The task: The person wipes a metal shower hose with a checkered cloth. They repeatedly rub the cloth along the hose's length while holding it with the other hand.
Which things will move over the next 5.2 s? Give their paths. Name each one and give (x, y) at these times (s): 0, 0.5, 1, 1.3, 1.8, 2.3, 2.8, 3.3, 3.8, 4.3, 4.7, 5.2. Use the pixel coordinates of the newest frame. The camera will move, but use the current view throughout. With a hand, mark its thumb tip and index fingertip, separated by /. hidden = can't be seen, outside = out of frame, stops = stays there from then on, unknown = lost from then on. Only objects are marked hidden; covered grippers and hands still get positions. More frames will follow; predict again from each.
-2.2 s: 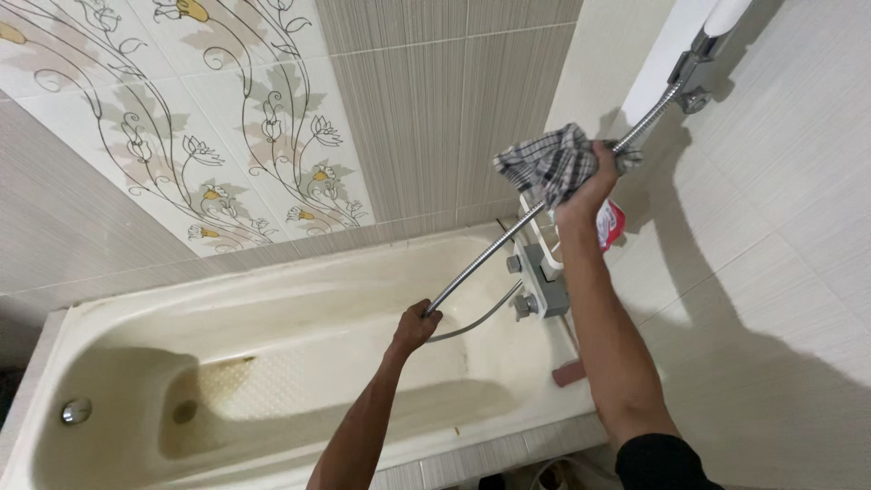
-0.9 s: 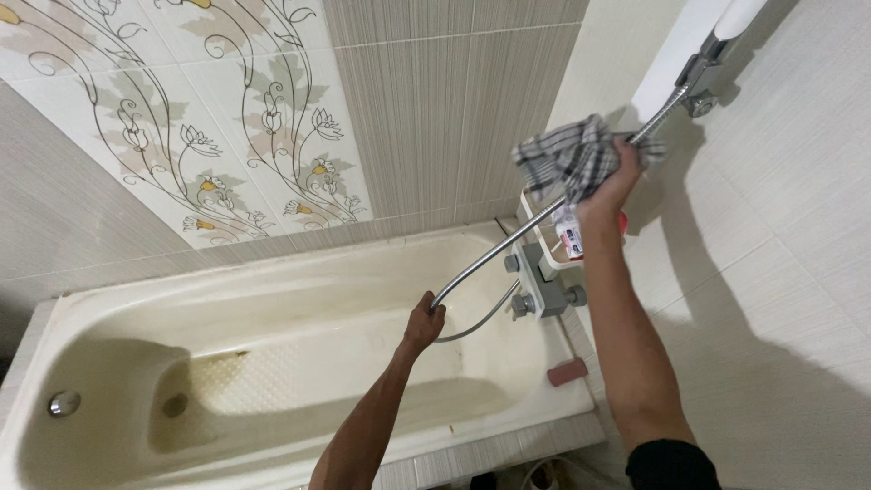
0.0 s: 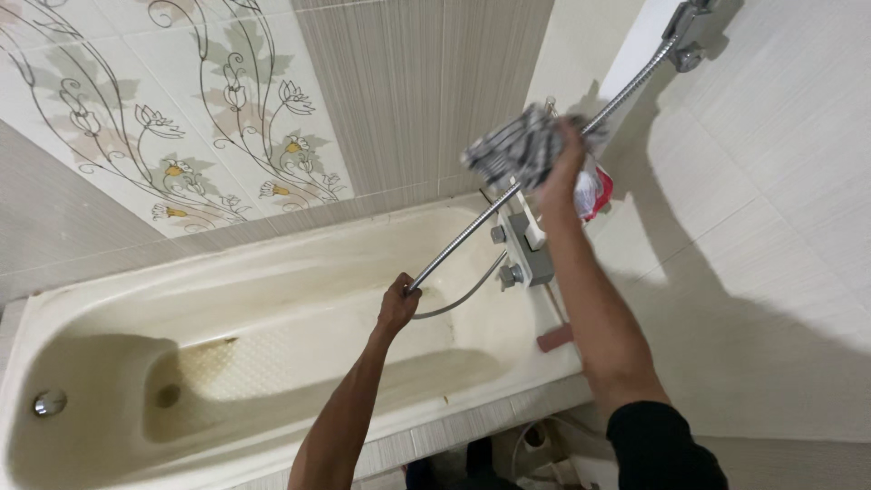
checkered cloth: (520, 150) (491, 204) (432, 251) (516, 161) (510, 158) (434, 246) (572, 105) (445, 254) (421, 287) (406, 276) (424, 273) (479, 216)
metal shower hose: (470, 231) (477, 246) (497, 211) (487, 228) (487, 223) (503, 198) (508, 208) (510, 208) (495, 229) (492, 228) (490, 224) (531, 205)
left hand: (417, 291)/(412, 291) (448, 294)/(442, 299) (443, 288)/(435, 292) (444, 288)/(437, 297) (445, 291)/(438, 300) (440, 284)/(435, 287) (446, 285)/(434, 295) (446, 298)/(441, 285) (445, 314)/(446, 297) (424, 292)/(425, 282) (436, 296)/(440, 287) (498, 228)/(498, 227)
right hand: (567, 125)/(559, 124) (524, 166)/(521, 166) (454, 226)/(454, 225) (562, 129)/(553, 134) (545, 122)/(547, 125) (453, 216)/(452, 220) (625, 72)/(618, 76) (466, 224)/(465, 225) (436, 265)/(431, 268) (436, 267)/(425, 274) (509, 197)/(501, 196) (515, 228)/(502, 231)

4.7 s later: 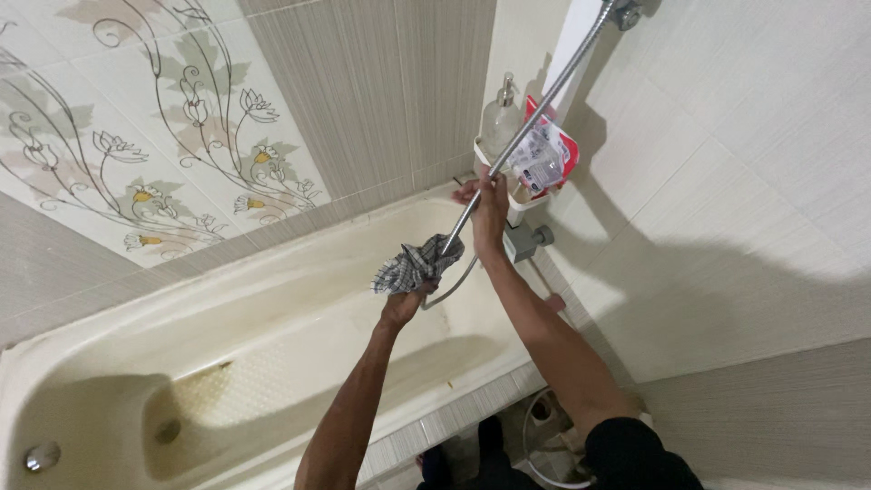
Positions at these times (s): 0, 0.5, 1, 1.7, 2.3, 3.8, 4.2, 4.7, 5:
checkered cloth: (416, 264) (462, 197) (492, 167) (613, 32) (587, 114) (470, 252) (459, 257) (473, 161) (604, 97)
metal shower hose: (474, 204) (510, 178) (537, 188) (572, 189) (586, 73) (481, 197) (471, 199) (527, 121) (512, 234)
left hand: (432, 284)/(435, 275) (483, 205)/(482, 205) (466, 130)/(478, 153) (648, 10)/(615, 11) (590, 130)/(568, 78) (458, 269)/(436, 246) (448, 267)/(436, 256) (525, 153)/(509, 132) (621, 73)/(606, 42)
right hand: (488, 173)/(480, 174) (499, 203)/(487, 208) (524, 216)/(518, 223) (538, 216)/(528, 210) (513, 232)/(506, 232) (445, 284)/(445, 265) (441, 295)/(442, 266) (447, 294)/(447, 279) (468, 309)/(464, 301)

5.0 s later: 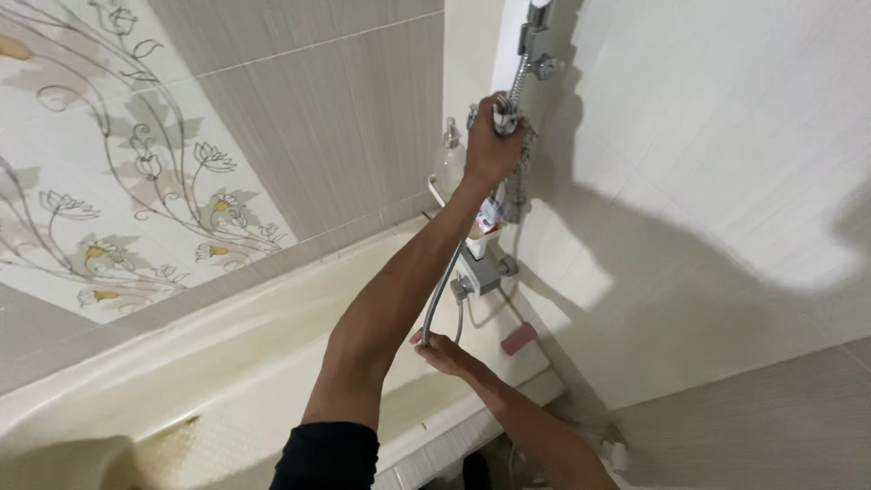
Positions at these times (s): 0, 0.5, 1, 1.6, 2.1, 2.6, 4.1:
checkered cloth: (512, 143) (503, 171) (465, 79) (488, 179) (444, 227) (498, 203) (443, 290)
metal shower hose: (448, 272) (473, 245) (487, 191) (507, 122) (473, 210) (462, 249) (455, 235)
left hand: (522, 122)/(506, 96) (511, 165)/(502, 142) (527, 70)/(478, 19) (505, 185)/(481, 139) (463, 260)/(454, 233) (507, 168)/(487, 146) (443, 298)/(436, 285)
right hand: (418, 348)/(415, 340) (478, 202)/(480, 214) (469, 213)/(469, 223) (470, 221)/(468, 226) (427, 263)/(439, 239) (429, 291)/(435, 293) (421, 328)/(422, 315)

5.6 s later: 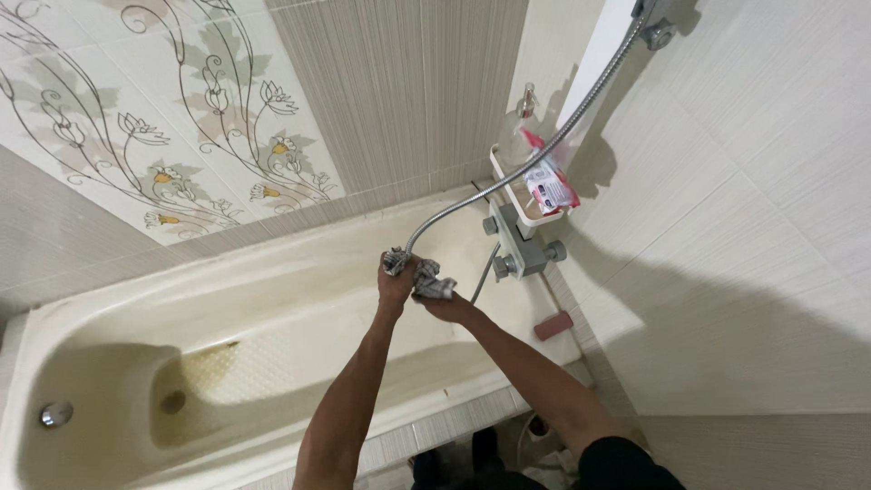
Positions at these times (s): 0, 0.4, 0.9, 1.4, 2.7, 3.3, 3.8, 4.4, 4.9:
checkered cloth: (419, 275) (440, 230) (587, 139) (635, 111) (522, 179) (549, 122) (520, 145) (567, 95) (542, 120)
metal shower hose: (456, 206) (454, 163) (504, 214) (528, 215) (533, 134) (493, 203) (505, 168) (520, 149) (511, 176)
left hand: (414, 260)/(408, 258) (432, 194)/(414, 187) (602, 80)/(578, 47) (662, 36)/outside (500, 154)/(491, 157) (518, 203)/(489, 148) (486, 192)/(492, 215) (497, 177)/(500, 196) (497, 197)/(498, 188)
right hand: (412, 299)/(415, 297) (423, 295)/(430, 303) (456, 339)/(454, 327) (531, 181)/(528, 165) (528, 189)/(516, 170) (614, 43)/(600, 32) (553, 120)/(549, 105) (615, 73)/(623, 60) (575, 71)/(603, 54)

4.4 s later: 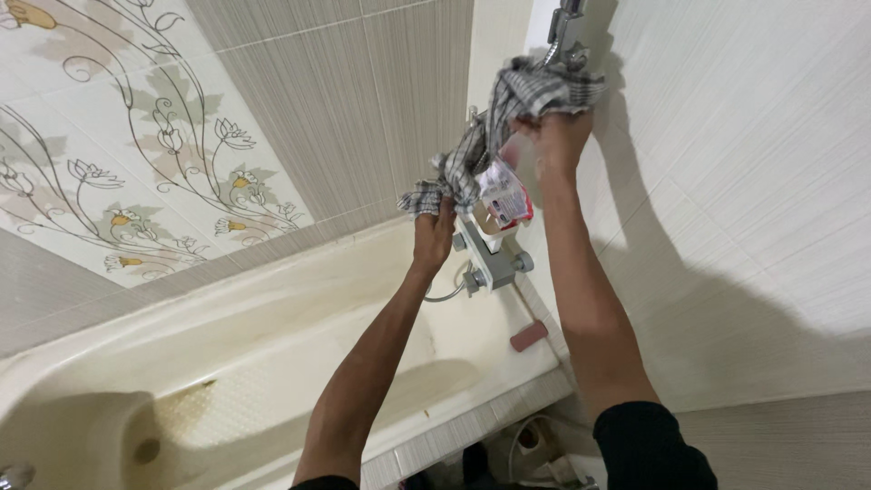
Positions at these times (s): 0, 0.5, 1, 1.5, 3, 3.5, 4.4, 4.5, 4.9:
checkered cloth: (504, 116) (486, 140) (468, 179) (490, 155) (505, 93) (482, 132) (526, 94) (527, 105) (457, 192)
metal shower hose: (465, 170) (463, 196) (502, 125) (456, 211) (476, 182) (470, 218) (489, 168) (488, 169) (500, 139)
left hand: (448, 198)/(455, 216) (453, 217)/(454, 207) (453, 219)/(449, 190) (448, 207)/(463, 216) (466, 212)/(462, 226) (489, 165)/(493, 154) (489, 182)/(489, 176) (489, 188)/(489, 182) (458, 215)/(460, 191)
right hand: (543, 93)/(550, 80) (509, 92)/(534, 73) (470, 172)/(473, 157) (468, 173)/(475, 158) (553, 62)/(531, 57) (511, 120)/(503, 115) (543, 95)/(529, 82) (531, 117)/(523, 103) (480, 170)/(470, 166)

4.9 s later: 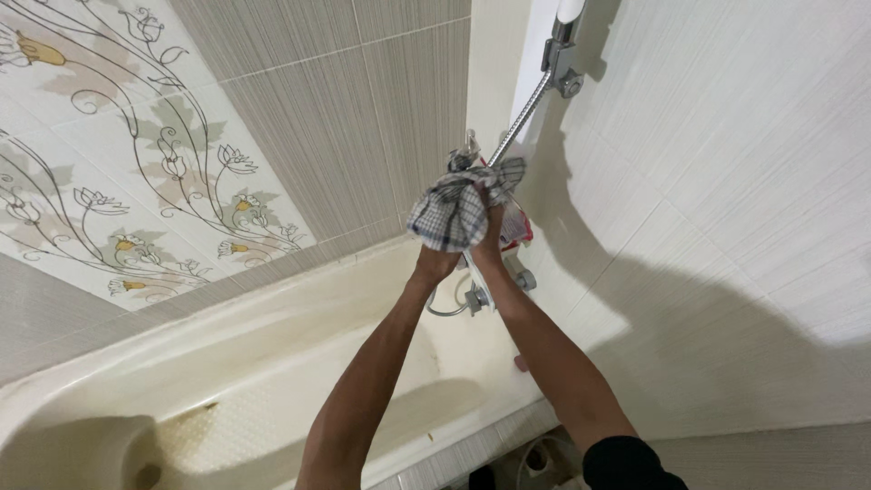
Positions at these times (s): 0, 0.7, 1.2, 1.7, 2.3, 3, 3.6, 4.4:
checkered cloth: (456, 207) (487, 126) (426, 229) (437, 173) (410, 208) (383, 332) (395, 298) (431, 223)
metal shower hose: (498, 155) (464, 198) (470, 188) (413, 240) (406, 256) (425, 258) (433, 233) (480, 188)
left hand: (458, 229)/(459, 206) (440, 220)/(454, 237) (412, 283)/(416, 290) (374, 274)/(383, 295) (377, 289)/(381, 305) (382, 279)/(378, 258) (391, 257)/(392, 253) (400, 250)/(401, 230)
right hand: (478, 186)/(469, 182) (515, 116)/(509, 108) (443, 207)/(441, 210) (455, 169)/(443, 192) (437, 196)/(432, 202) (376, 331)/(385, 332) (407, 269)/(400, 266) (453, 205)/(450, 219)

